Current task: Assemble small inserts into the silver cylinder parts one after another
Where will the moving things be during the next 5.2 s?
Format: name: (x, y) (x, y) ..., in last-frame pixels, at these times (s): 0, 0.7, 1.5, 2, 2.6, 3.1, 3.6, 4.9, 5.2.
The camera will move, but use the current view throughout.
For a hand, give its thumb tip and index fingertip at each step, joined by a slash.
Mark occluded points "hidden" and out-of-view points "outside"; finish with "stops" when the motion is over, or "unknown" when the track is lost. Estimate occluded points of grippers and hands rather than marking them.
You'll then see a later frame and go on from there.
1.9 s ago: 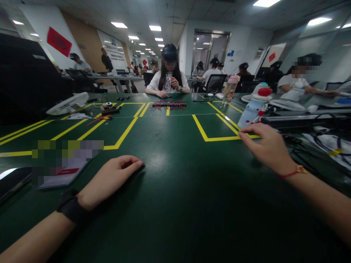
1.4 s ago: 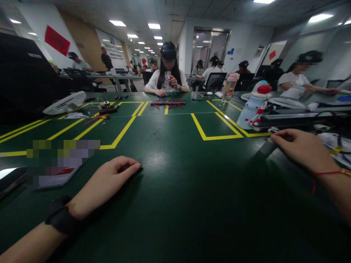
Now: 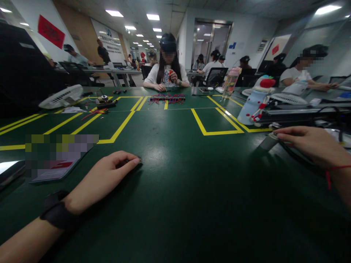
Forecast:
silver metal cylinder: (268, 142) (193, 163) (178, 160) (190, 153) (188, 157) (189, 158) (212, 150) (270, 143) (270, 143)
small metal ring insert: (273, 134) hidden hidden (193, 146) (188, 151) (180, 169) (179, 168) hidden (234, 131)
left hand: (140, 160)/(141, 162) (185, 173)/(190, 154) (184, 168)/(182, 152) (189, 174)/(189, 148) (189, 150)/(189, 152) (179, 168)/(180, 169) (161, 156)/(164, 157) (140, 151)/(144, 161) (137, 151)/(143, 162)
right hand: (278, 136)/(278, 134) (199, 149)/(194, 152) (190, 151)/(181, 158) (190, 158)/(192, 145) (187, 165)/(191, 144) (189, 168)/(187, 153) (211, 157)/(211, 143) (184, 175)/(181, 168) (237, 135)/(236, 134)

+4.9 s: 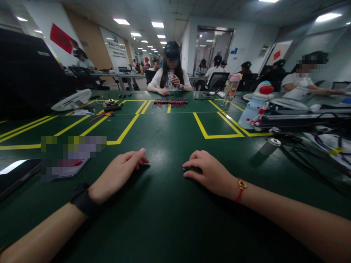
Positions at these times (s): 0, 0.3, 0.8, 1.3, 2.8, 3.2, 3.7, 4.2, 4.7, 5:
silver metal cylinder: (270, 148) (270, 148) (270, 148) (270, 148) (268, 147) (221, 152) (192, 164) (188, 161) (191, 162) (191, 162)
small metal ring insert: hidden (233, 136) (274, 140) (273, 140) (272, 141) (254, 144) (226, 150) (189, 157) (180, 157) (184, 171)
left hand: (145, 152)/(148, 162) (143, 153)/(148, 163) (138, 154)/(144, 160) (137, 153)/(142, 158) (138, 155)/(142, 159) (171, 170)/(173, 153) (186, 173)/(191, 156) (183, 166)/(187, 159) (181, 157)/(181, 158) (185, 170)/(186, 171)
right hand: (186, 176)/(183, 169) (236, 140)/(235, 139) (276, 139)/(279, 140) (275, 141)/(279, 140) (270, 149)/(277, 141) (227, 148)/(221, 143) (193, 152)/(186, 159) (190, 171)/(188, 154) (191, 171)/(188, 157) (191, 170)/(189, 157)

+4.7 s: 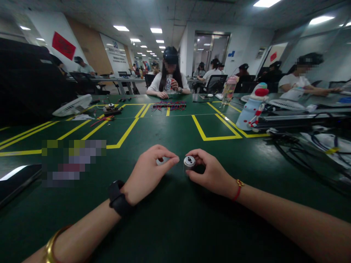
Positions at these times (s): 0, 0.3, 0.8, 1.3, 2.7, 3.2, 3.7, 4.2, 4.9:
silver metal cylinder: (189, 164) (190, 164) (267, 149) (265, 150) (265, 150) (265, 150) (258, 147) (227, 149) (189, 166)
small metal ring insert: (179, 159) (183, 173) (183, 174) hidden (268, 142) (268, 143) (262, 140) (238, 147) (192, 160)
left hand: (180, 159)/(180, 160) (183, 172)/(185, 173) (146, 157)/(147, 160) (151, 161)/(150, 165) (146, 160)/(149, 161) (147, 160)/(149, 162) (148, 161)/(149, 163) (162, 170)/(164, 163) (186, 175)/(185, 156)
right hand: (189, 173)/(187, 159) (190, 171)/(188, 159) (262, 150)/(268, 143) (180, 177)/(180, 173) (268, 141)/(275, 142) (269, 144)/(272, 143) (260, 149)/(263, 141) (230, 149)/(233, 140) (188, 177)/(190, 160)

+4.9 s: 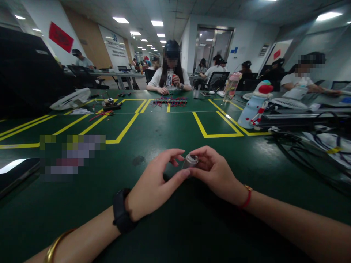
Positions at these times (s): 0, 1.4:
silver metal cylinder: (190, 163) (245, 144)
small metal ring insert: (192, 156) (181, 173)
left hand: (187, 172)/(186, 152) (157, 158)/(158, 158)
right hand: (189, 174)/(191, 157) (241, 147)/(246, 135)

